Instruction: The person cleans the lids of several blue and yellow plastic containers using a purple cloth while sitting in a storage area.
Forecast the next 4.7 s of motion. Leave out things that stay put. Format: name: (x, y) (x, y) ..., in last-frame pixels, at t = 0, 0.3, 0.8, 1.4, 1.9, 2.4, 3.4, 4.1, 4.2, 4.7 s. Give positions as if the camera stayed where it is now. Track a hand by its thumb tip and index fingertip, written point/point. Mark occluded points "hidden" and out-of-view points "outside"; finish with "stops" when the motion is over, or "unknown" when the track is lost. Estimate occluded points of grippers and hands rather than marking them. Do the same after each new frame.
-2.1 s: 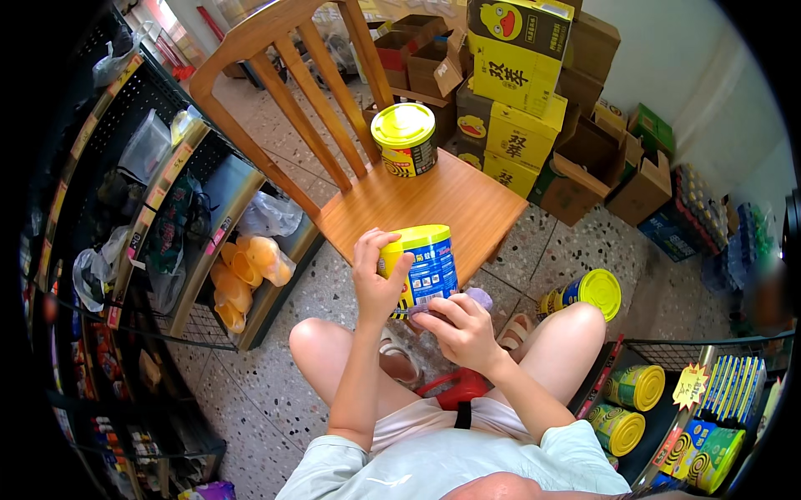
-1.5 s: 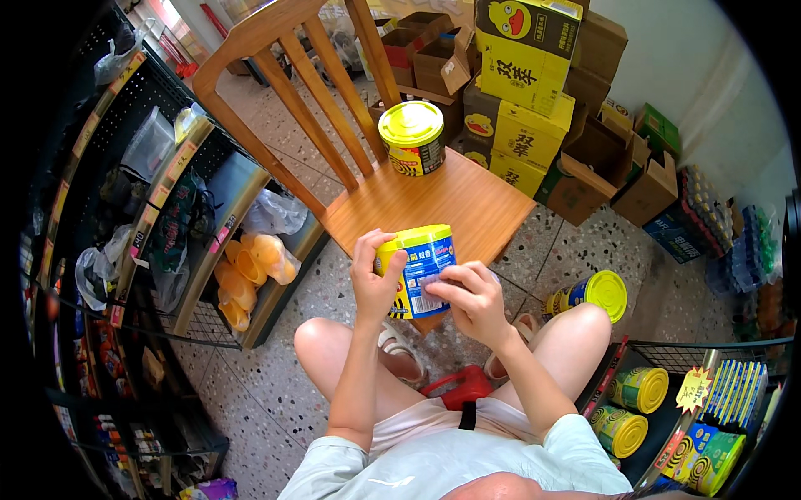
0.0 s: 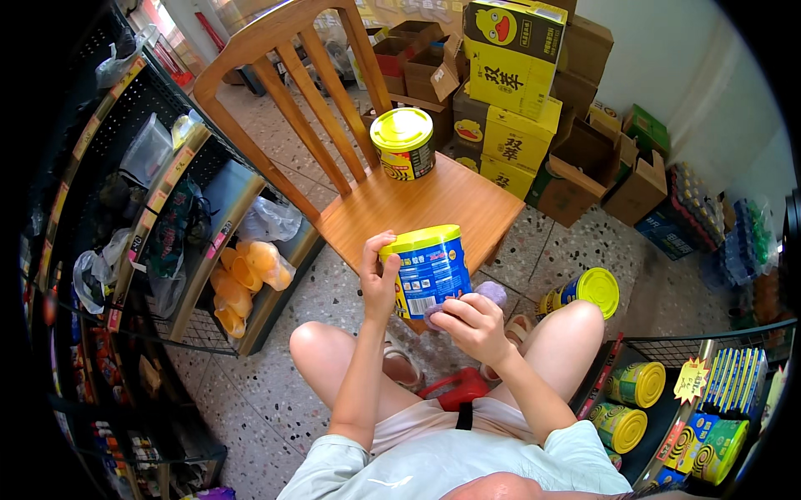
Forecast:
blue and yellow tub with yellow lid: (427, 270) (423, 267) (424, 268) (425, 271) (423, 271) (419, 268) (411, 273) (404, 273) (402, 272) (425, 272)
purple cloth: (479, 297) (472, 299) (438, 303) (427, 265) (439, 310) (433, 307) (426, 281) (435, 307) (434, 307) (454, 309)
left hand: (397, 254)/(394, 243) (396, 251)/(390, 237) (404, 250)/(393, 241) (409, 253)/(397, 241) (403, 252)/(395, 243) (411, 250)/(397, 235) (396, 258)/(383, 244) (378, 259)/(372, 247) (373, 259)/(367, 247) (390, 260)/(387, 243)
right hand: (443, 324)/(437, 316) (430, 327)/(423, 315) (444, 317)/(432, 305) (440, 278)/(430, 266) (448, 324)/(434, 313) (446, 319)/(432, 310) (436, 291)/(428, 283) (436, 320)/(433, 309) (435, 319)/(433, 308) (449, 324)/(440, 318)

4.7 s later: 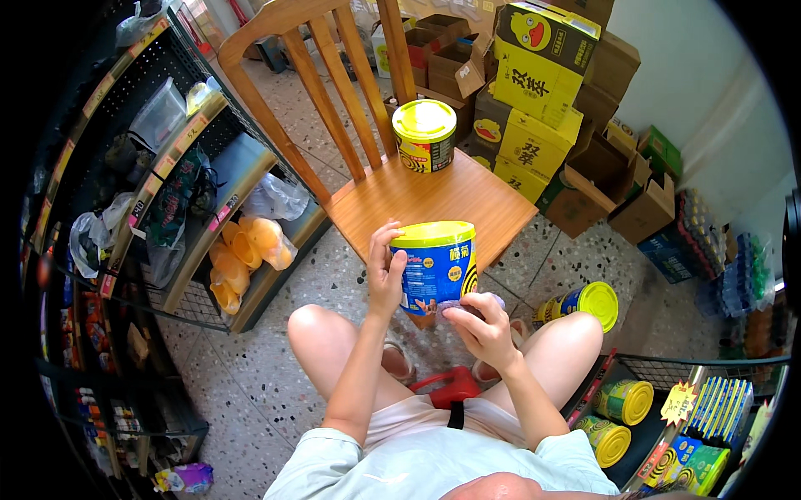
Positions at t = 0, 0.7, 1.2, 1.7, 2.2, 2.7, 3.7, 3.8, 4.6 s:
blue and yellow tub with yellow lid: (436, 266) (430, 266) (429, 267) (424, 267) (425, 265) (425, 268) (380, 191) (379, 188) (378, 180)
purple cloth: (461, 306) (439, 266) (443, 297) (489, 286) (483, 229) (493, 228) stops
left hand: (401, 250)/(399, 232) (422, 255)/(402, 232) (417, 255)/(398, 234) (398, 253)/(386, 238) (404, 254)/(388, 237) (405, 260)/(387, 237) (377, 217)/(348, 172) (376, 214)/(347, 169) (379, 204)/(347, 164)
right hand: (453, 321)/(446, 314) (444, 275)/(437, 266) (448, 305)/(441, 297) (488, 265)/(484, 255) (476, 213)/(480, 191) (449, 280)/(444, 239) (405, 220)/(404, 161) (403, 217)/(402, 159) (404, 204)/(399, 148)

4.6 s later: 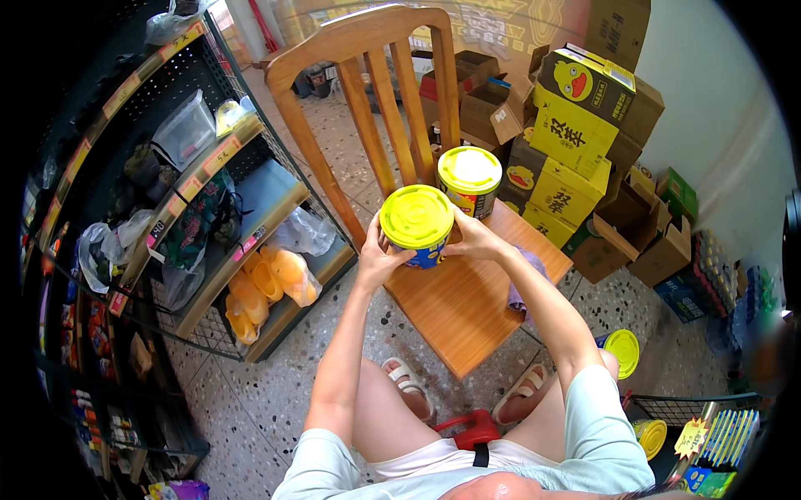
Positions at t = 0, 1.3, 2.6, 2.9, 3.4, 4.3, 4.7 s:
blue and yellow tub with yellow lid: (618, 352) (618, 352) (638, 324) (611, 284) (472, 293) (468, 305) (472, 302)
left hand: (418, 251)/(385, 206) (599, 295)/(607, 268) (604, 337)/(628, 280) (576, 311)/(578, 241) (453, 324)/(434, 265) (465, 352)/(423, 276) (474, 342)/(428, 275)
right hand: (442, 252)/(439, 194) (636, 344)/(653, 318) (625, 357)/(653, 319) (605, 325)/(629, 271) (495, 325)/(496, 265) (514, 279)/(518, 251) (536, 270)/(524, 252)

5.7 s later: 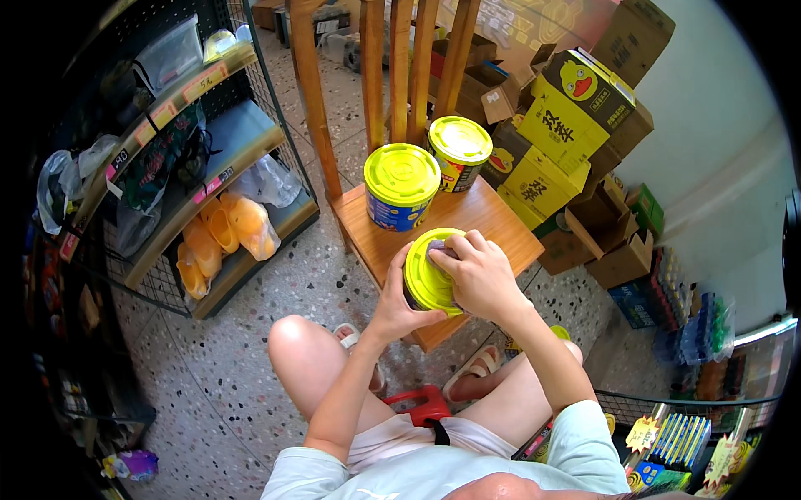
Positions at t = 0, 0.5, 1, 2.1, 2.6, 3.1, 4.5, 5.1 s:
purple cloth: (438, 251) (467, 251) (471, 282) (493, 254) (485, 268) (489, 317) (470, 304) (485, 300)
right hand: (450, 283)/(435, 254) (473, 276)/(464, 255) (485, 308)/(464, 290) (438, 265)/(421, 245) (484, 254)/(477, 243) (498, 319)/(487, 296) (471, 312)/(466, 307) (490, 295)/(483, 273)

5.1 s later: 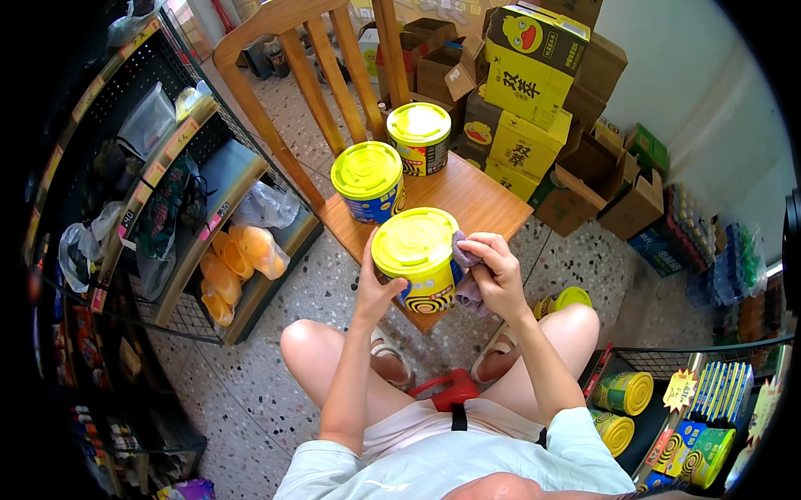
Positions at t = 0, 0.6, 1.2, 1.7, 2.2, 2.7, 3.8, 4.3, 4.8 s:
purple cloth: (467, 271) (451, 259) (435, 291) (421, 252) (417, 261) (431, 295) (425, 295) (421, 248) (426, 292)
left hand: (411, 282)/(377, 228) (396, 246)/(389, 223) (392, 232)/(397, 223) (381, 233)/(389, 225) (390, 235)/(382, 230) (393, 236)/(384, 231) (402, 233)/(398, 231) stops
right hand: (478, 267)/(462, 245) (457, 263)/(437, 247) (442, 313)/(424, 300) (433, 274)/(413, 258) (431, 285)/(409, 268) (435, 317)/(420, 305) (437, 314)/(420, 299) (433, 268)/(419, 253) (440, 310)/(420, 297)

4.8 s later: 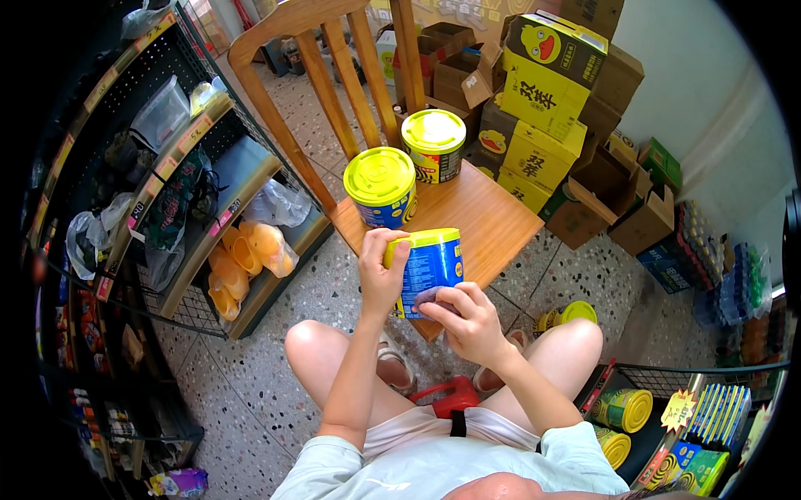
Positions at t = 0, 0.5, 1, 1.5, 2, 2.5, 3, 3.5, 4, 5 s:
purple cloth: (432, 300) (428, 309) (435, 292) (426, 265) (429, 311) (451, 306) (438, 315) (438, 262) (434, 297) (454, 311)
left hand: (406, 241)/(403, 238) (414, 242)/(413, 239) (405, 241)/(403, 241) (396, 242)/(396, 242) (390, 241)/(391, 241) (388, 240)/(398, 243) (413, 243)/(416, 236) (413, 246)/(413, 242) (407, 243)/(407, 240) (391, 249)/(397, 247)
right hand: (444, 318)/(426, 305) (437, 329)/(422, 317) (445, 305)/(431, 294) (435, 279)/(422, 267) (440, 331)/(424, 318) (445, 324)/(434, 315) (443, 332)/(427, 320) (445, 277)/(435, 266) (444, 313)/(430, 302) (449, 331)/(438, 322)

